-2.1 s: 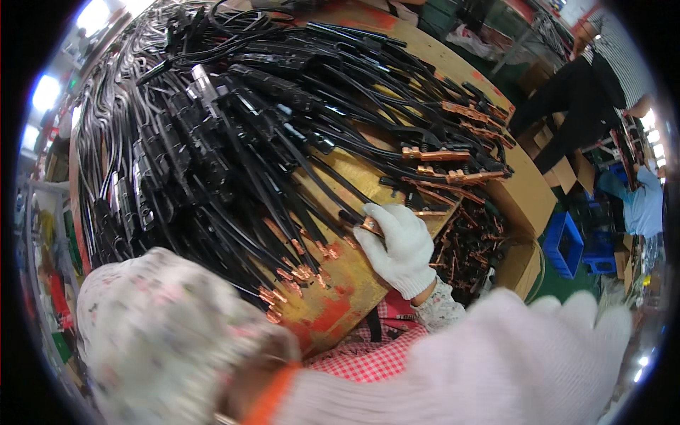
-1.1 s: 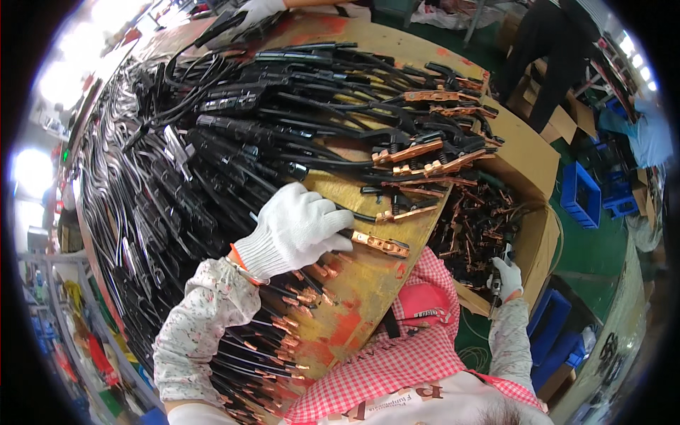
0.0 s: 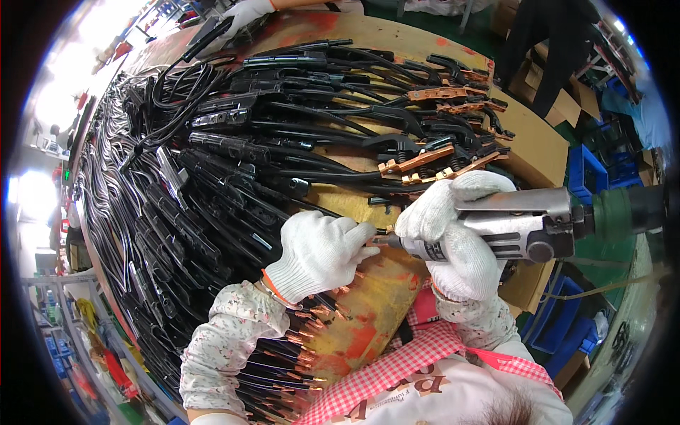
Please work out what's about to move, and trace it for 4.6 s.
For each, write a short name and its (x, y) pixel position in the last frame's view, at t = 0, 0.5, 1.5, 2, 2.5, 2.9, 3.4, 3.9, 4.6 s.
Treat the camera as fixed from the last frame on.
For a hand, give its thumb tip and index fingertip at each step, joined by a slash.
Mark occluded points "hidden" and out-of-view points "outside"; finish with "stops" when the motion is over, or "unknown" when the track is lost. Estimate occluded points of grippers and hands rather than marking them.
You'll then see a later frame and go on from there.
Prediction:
silver and green pneumatic screwdriver: (521, 228) (511, 247) (526, 252) hidden hidden hidden (518, 262) stops
copper clamp with black lever: (385, 240) (384, 239) (430, 146) (429, 176) stops
copper clamp with black lever: hidden hidden hidden hidden hidden (506, 237) (464, 259) (416, 259) (403, 255)
black cable with copper tip: (278, 202) (279, 213) (302, 150) (344, 174) stops
black cable with copper tip: hidden hidden hidden hidden (325, 256) (340, 266) (334, 258) (333, 264) (367, 248)
left hand: (367, 250)/(361, 236) (376, 249)/(360, 241) (392, 160)/(390, 139) (397, 272)/(410, 240) (325, 286)/(320, 264) (321, 270)/(329, 252) (307, 254)/(310, 246) (331, 275)/(313, 264) (365, 259)/(376, 238)
right hand: (419, 224)/(428, 199) (395, 258)/(409, 224) (510, 259)/(516, 259) (455, 198)/(470, 187) (463, 199)/(471, 189) (497, 248)/(496, 223) (469, 253)/(456, 244) (404, 270)/(416, 252) (392, 269)/(399, 241)

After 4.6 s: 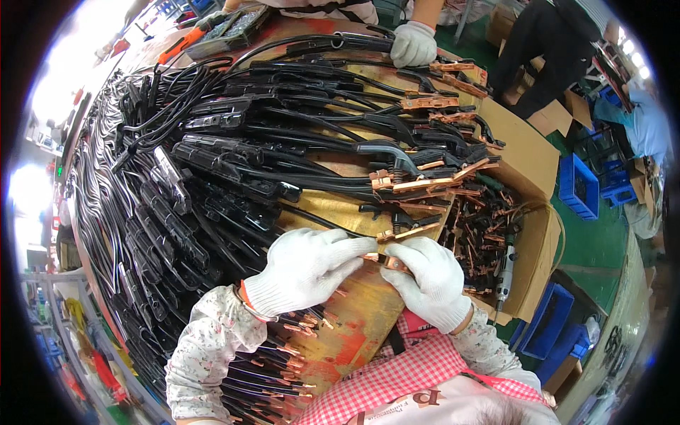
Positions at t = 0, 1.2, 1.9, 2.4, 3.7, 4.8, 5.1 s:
silver and green pneumatic screwdriver: (507, 271) (507, 271) (507, 271) (507, 271) (511, 242) (525, 208) (498, 264)
copper clamp with black lever: (395, 262) (372, 267) (363, 265) (386, 261) (381, 258) (388, 257) (420, 205)
black cable with copper tip: (359, 255) (355, 265) (348, 264) (347, 263) (357, 259) (353, 259) (375, 216)
left hand: (357, 266)/(368, 245) (355, 273)/(346, 274) (336, 277)/(329, 270) (351, 283)/(348, 252) (358, 267)/(354, 252) (359, 264)/(357, 249) (387, 222)/(381, 204)
right hand: (384, 276)/(391, 249) (372, 278)/(365, 257) (360, 274)/(363, 259) (441, 251)/(457, 222) (427, 250)/(447, 206) (489, 211)/(469, 196) (503, 242)/(504, 242)

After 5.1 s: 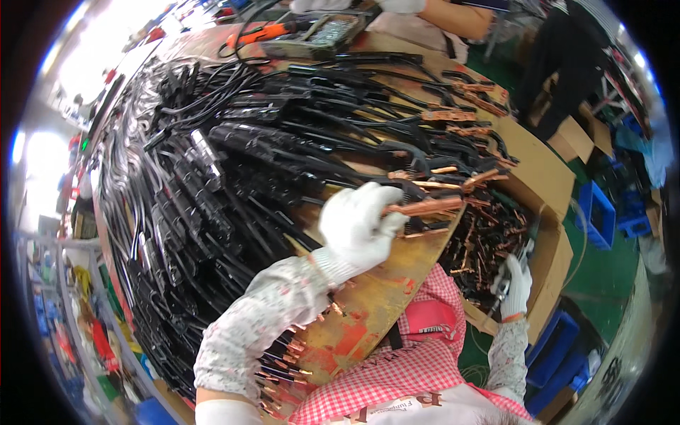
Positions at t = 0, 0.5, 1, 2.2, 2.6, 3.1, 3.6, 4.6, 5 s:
copper clamp with black lever: (427, 206) (413, 228) stops
copper clamp with black lever: hidden hidden hidden (457, 282) (377, 265) (366, 268) (368, 263) (357, 256) (362, 254)
black cable with copper tip: (385, 210) (355, 223) (355, 223) (355, 223) (355, 223) hidden hidden hidden hidden
black cable with copper tip: hidden (332, 268) (302, 276) (348, 255) (357, 259) (353, 266) (354, 262) (348, 256) (341, 252)
left hand: (397, 220)/(393, 203) (327, 264)/(325, 241) (294, 282)/(292, 271) (342, 263)/(351, 252) (350, 262)/(351, 259) (349, 268)/(348, 272) (352, 267)/(340, 260) (350, 265)/(334, 262) (339, 258)/(332, 252)
right hand: (511, 256)/(512, 257) (492, 260)/(507, 244) (451, 254)/(457, 242) (468, 260)/(458, 251) (371, 277)/(371, 252) (368, 278)/(362, 253) (364, 271)/(362, 247) (353, 266)/(353, 247) (346, 263)/(348, 247)

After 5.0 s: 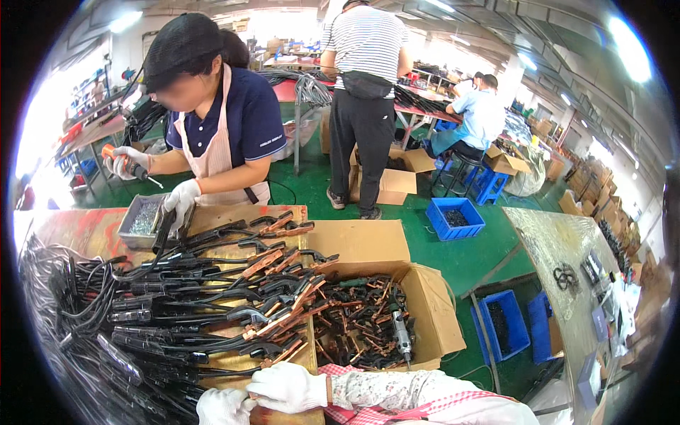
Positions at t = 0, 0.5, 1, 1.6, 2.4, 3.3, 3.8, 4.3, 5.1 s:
silver and green pneumatic screwdriver: (402, 331) (402, 331) (403, 324) (318, 319) (294, 358) (381, 308) (406, 325) stops
copper clamp with black lever: (264, 391) (269, 387) (279, 395) (276, 383) (271, 388) (265, 365) (278, 362) stops
black cable with copper tip: (247, 397) (242, 396) (253, 404) (253, 395) (256, 395) (234, 381) (217, 371) (236, 380) (236, 380)
left hand: (253, 401)/(245, 399) (252, 400)/(243, 395) (273, 405)/(260, 391) (266, 399)/(255, 388) (269, 398)/(258, 393) (252, 384)/(244, 374) (265, 375)/(253, 363) outside/(306, 416) outside
right hand: (260, 402)/(253, 391) (295, 384)/(290, 365) (393, 327)/(399, 328) (318, 325)/(298, 303) (259, 390)/(257, 357) (369, 316)/(372, 313) (350, 316)/(353, 303) (344, 303)/(341, 293) (376, 308)/(362, 308)

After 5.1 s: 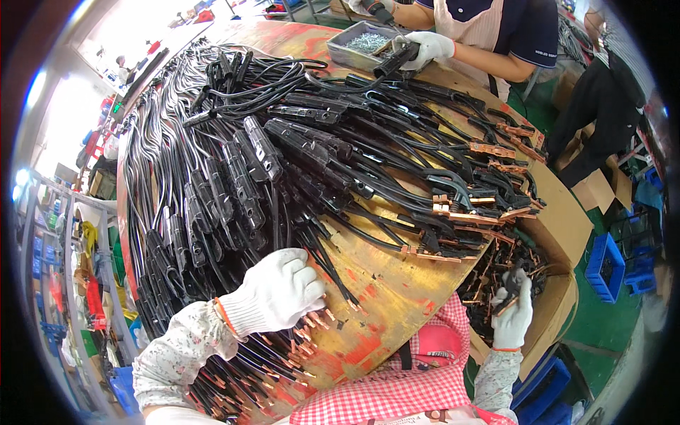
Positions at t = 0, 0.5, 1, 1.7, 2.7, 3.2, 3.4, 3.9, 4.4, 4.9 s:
silver and green pneumatic screwdriver: (521, 318) (521, 318) (521, 318) (521, 318) (521, 318) (523, 315) (535, 300) (512, 273) (491, 286) (489, 295)
copper clamp with black lever: (509, 293) (427, 293) (402, 283) (391, 280) (383, 276) (401, 284) (407, 282) (396, 277) stops
black cable with copper tip: (319, 305) (377, 272) (386, 271) (379, 272) (372, 271) (370, 275) (375, 275) stops
left hand: (318, 299)/(316, 285) (362, 279)/(364, 269) (373, 287)/(383, 277) (373, 284)/(371, 288) (370, 292)/(361, 275) (378, 291)/(387, 267) (382, 288)/(390, 266) (378, 285)/(379, 267) (378, 287)/(374, 272) (379, 287)/(376, 274)
right hand: (530, 282)/(520, 271) (419, 307)/(424, 287) (392, 299)/(401, 280) (386, 298)/(388, 274) (385, 294)/(389, 274) (515, 316)/(513, 318) (530, 306)/(526, 302) (473, 279)/(496, 236) (442, 287)/(469, 240) (429, 300)/(452, 266)

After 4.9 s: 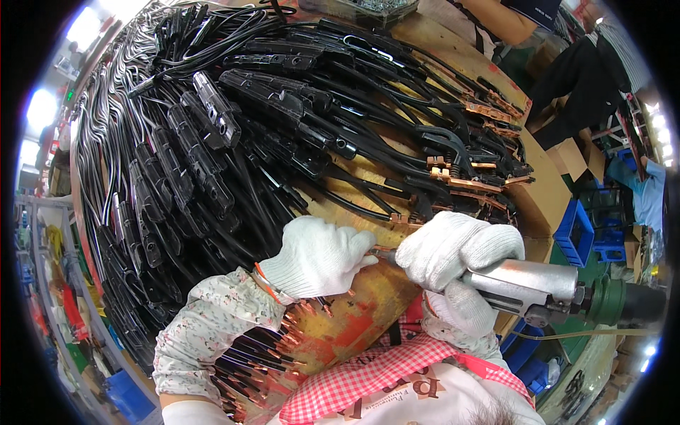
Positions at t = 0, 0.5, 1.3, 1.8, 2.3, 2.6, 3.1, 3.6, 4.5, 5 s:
copper clamp with black lever: (385, 254) (383, 251) (420, 243) (413, 250) stops
copper clamp with black lever: hidden hidden hidden hidden (512, 253) (540, 289) (449, 304) (402, 259) (375, 262) (368, 265)
black cable with copper tip: (367, 252) (368, 252) (372, 212) (365, 239) stops
black cable with copper tip: hidden hidden hidden hidden hidden hidden (348, 240) (358, 250) (358, 259) (355, 261)
left hand: (362, 259)/(358, 244) (361, 254)/(357, 243) (374, 231)/(392, 219) (386, 309)/(414, 291) (345, 312)/(365, 299) (324, 280)/(345, 260) (323, 233)/(333, 217) (351, 252)/(349, 241) (348, 263)/(340, 262) (350, 263)/(344, 262)
right hand: (450, 296)/(473, 251) (443, 293)/(472, 252) (488, 275)/(504, 267) (477, 251)/(486, 250) (528, 268)/(528, 242) (579, 288)/(536, 228) (443, 295)/(435, 264) (389, 272)/(396, 248) (366, 273)/(373, 247) (358, 274)/(366, 249)

